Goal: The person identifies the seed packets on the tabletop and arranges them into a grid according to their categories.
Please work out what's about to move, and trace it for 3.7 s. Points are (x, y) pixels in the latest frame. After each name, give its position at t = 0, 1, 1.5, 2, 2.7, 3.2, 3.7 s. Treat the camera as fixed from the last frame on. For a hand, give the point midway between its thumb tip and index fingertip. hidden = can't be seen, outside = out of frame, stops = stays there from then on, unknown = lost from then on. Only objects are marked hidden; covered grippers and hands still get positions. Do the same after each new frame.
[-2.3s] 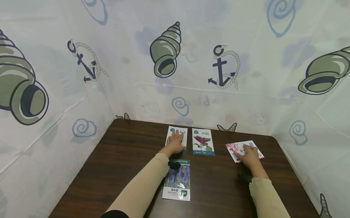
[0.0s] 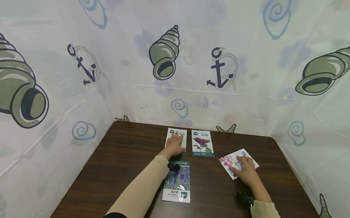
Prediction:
white seed packet with pink flowers: (239, 163) (237, 173) (237, 176) (234, 179) (225, 181) (221, 181) (214, 183)
right hand: (229, 162) (228, 169) (228, 173) (227, 174) (215, 177) (213, 181) (208, 183)

